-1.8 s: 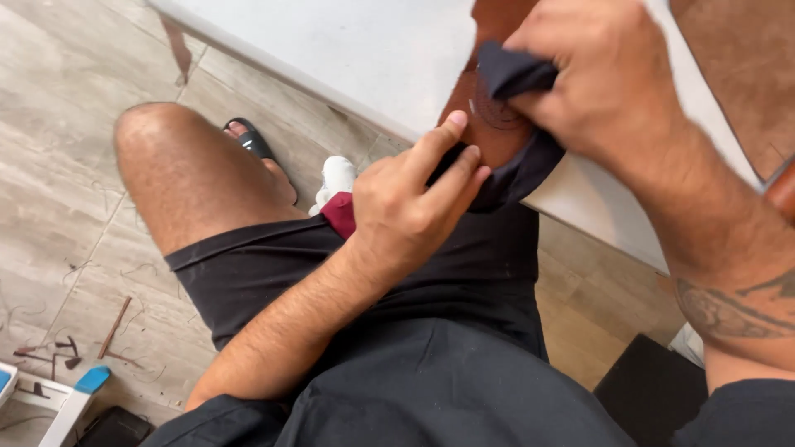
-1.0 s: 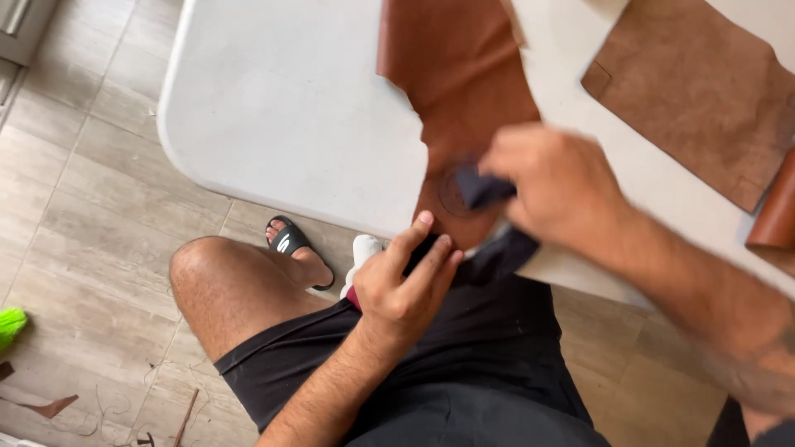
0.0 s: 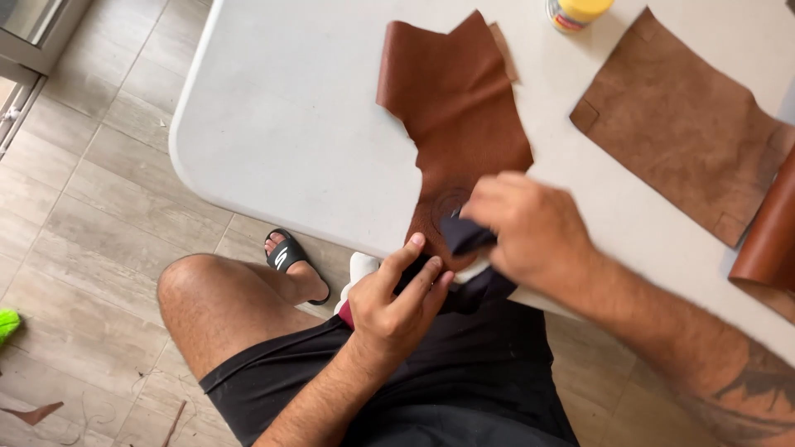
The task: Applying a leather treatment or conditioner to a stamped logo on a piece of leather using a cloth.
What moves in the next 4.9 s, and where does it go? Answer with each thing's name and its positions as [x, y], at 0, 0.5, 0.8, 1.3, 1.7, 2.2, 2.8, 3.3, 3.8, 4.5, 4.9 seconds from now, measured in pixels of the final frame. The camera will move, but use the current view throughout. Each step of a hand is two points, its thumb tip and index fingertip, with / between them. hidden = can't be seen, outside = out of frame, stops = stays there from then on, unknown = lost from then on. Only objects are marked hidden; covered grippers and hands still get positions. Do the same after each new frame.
dark navy cloth: [475, 258] [456, 237] [468, 229] [441, 247] [449, 250] [489, 247] [461, 256] [476, 247] [474, 239] [491, 237] [573, 308]
left hand: [449, 266]/[439, 258] [444, 265]/[437, 257] [442, 266]/[435, 258] [441, 265]/[431, 259] [441, 265]/[430, 259] [439, 265]/[428, 259] [440, 266]/[429, 260] [442, 266]/[430, 259] [445, 267]/[434, 261] [444, 269]/[436, 263] [518, 353]/[487, 303]
right hand: [483, 229]/[477, 217] [446, 211]/[441, 182] [435, 204]/[442, 181] [433, 209]/[441, 198] [456, 220]/[450, 204] [475, 226]/[477, 205] [453, 231]/[458, 215] [466, 219]/[464, 203] [448, 199]/[457, 184] [472, 189]/[486, 178] [615, 287]/[563, 250]

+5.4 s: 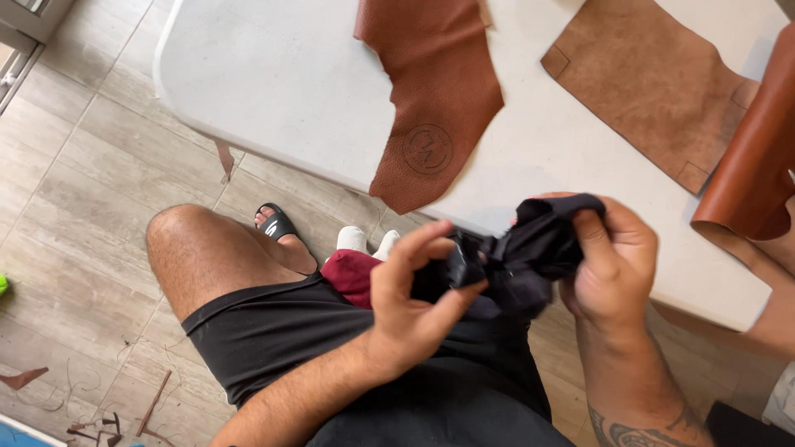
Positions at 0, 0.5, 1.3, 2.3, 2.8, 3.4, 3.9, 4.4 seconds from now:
dark navy cloth: [528, 248] [474, 206] [502, 148] [443, 153] [404, 152] [408, 160] [470, 154] [420, 153]
left hand: [480, 278]/[445, 223] [455, 225]/[437, 194] [433, 223]/[423, 208] [424, 214]/[415, 196] [424, 209]/[419, 191] [423, 210]/[418, 192] [419, 208]/[416, 191] [416, 205]/[418, 195]
right hand: [575, 202]/[552, 198] [454, 132]/[455, 128] [492, 133]/[488, 107] [430, 155]/[433, 137] [409, 139]/[408, 128] [422, 146]/[417, 133] [474, 154]/[458, 146] [438, 153]/[431, 139]

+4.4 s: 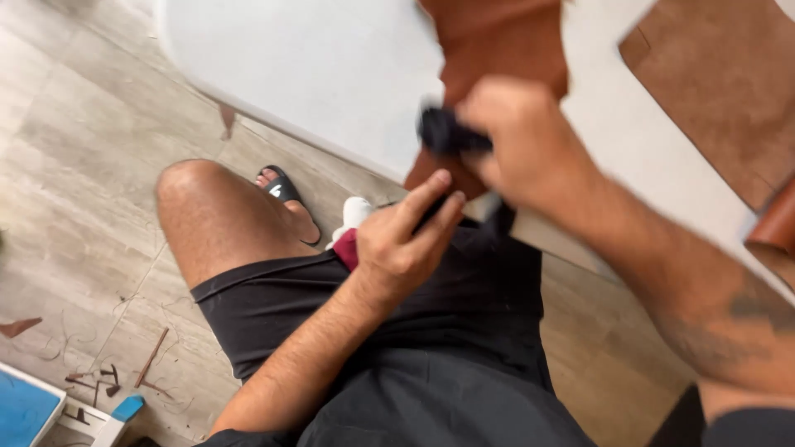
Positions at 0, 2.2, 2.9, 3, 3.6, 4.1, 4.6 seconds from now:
dark navy cloth: [462, 143] [669, 120] [661, 141] [653, 156] [552, 231] [535, 171] [544, 141]
left hand: [453, 204]/[459, 195] [489, 249]/[492, 249] [470, 277]/[491, 266] [467, 273]/[494, 260] [526, 210]/[527, 207] [501, 253]/[498, 216] [454, 214]/[457, 189]
right hand: [480, 142]/[474, 126] [683, 138]/[746, 90] [665, 110]/[672, 96] [713, 137]/[723, 110] [588, 257]/[598, 233] [517, 129]/[529, 110] [450, 132]/[451, 127]

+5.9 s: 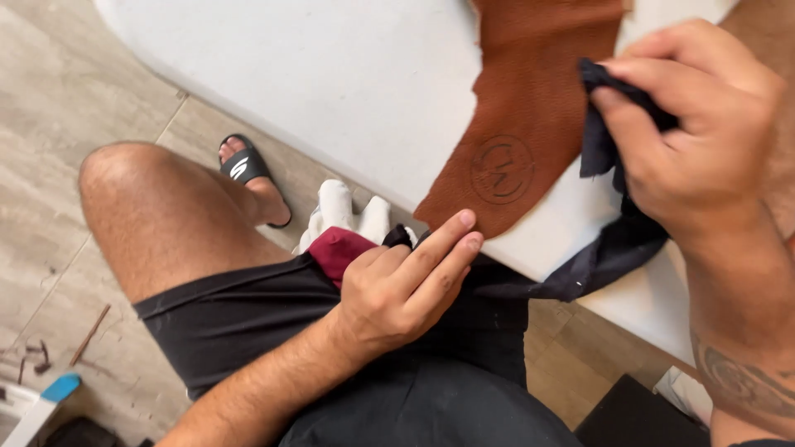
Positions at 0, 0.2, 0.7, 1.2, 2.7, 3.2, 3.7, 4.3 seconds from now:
dark navy cloth: [615, 186] [581, 204] [594, 217] [593, 180] hidden outside stops
small jar of cream with red and yellow label: hidden hidden hidden hidden outside [749, 39] [616, 269] [466, 279]
yellow jar lid: hidden hidden hidden hidden outside [750, 43] [585, 257] [644, 175]
right hand: [600, 70]/[604, 64] [561, 138]/[558, 131] [508, 144]/[500, 134] [470, 160]/[474, 157] outside [740, 69]/outside [593, 317]/[661, 218] [625, 234]/[696, 193]

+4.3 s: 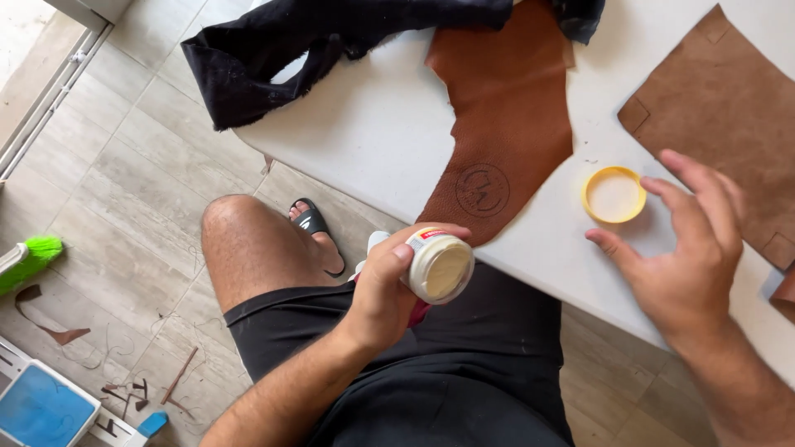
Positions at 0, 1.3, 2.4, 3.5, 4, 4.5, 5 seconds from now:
small jar of cream with red and yellow label: [437, 264] [413, 283] [415, 277] [415, 287] [418, 278] stops
left hand: [412, 247]/[463, 235] [411, 299]/[423, 252] [418, 303]/[425, 254] [418, 310]/[425, 260] stops
right hand: [586, 234]/[636, 194] [501, 228]/[496, 188] [456, 206]/[461, 179] [454, 218]/[456, 194] [460, 197]/[466, 180] [464, 209]/[474, 195] [462, 190]/[474, 180]

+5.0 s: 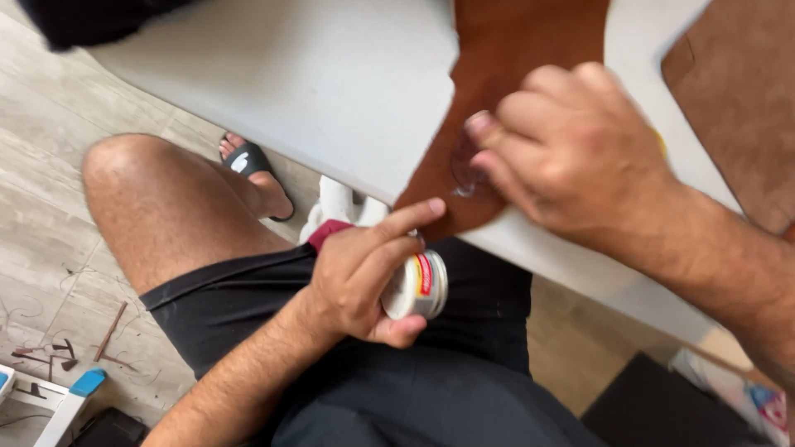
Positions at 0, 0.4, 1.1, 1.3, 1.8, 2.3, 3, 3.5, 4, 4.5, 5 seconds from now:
right hand: [468, 156]/[484, 142] [456, 158]/[479, 158] [470, 184]/[478, 155] [472, 186]/[507, 204] [466, 197]/[468, 159] [488, 203]/[478, 169] [504, 204]/[501, 183] [516, 208]/[502, 165] [457, 183]/[461, 143] [462, 167]/[462, 129] [454, 275]/[466, 165]

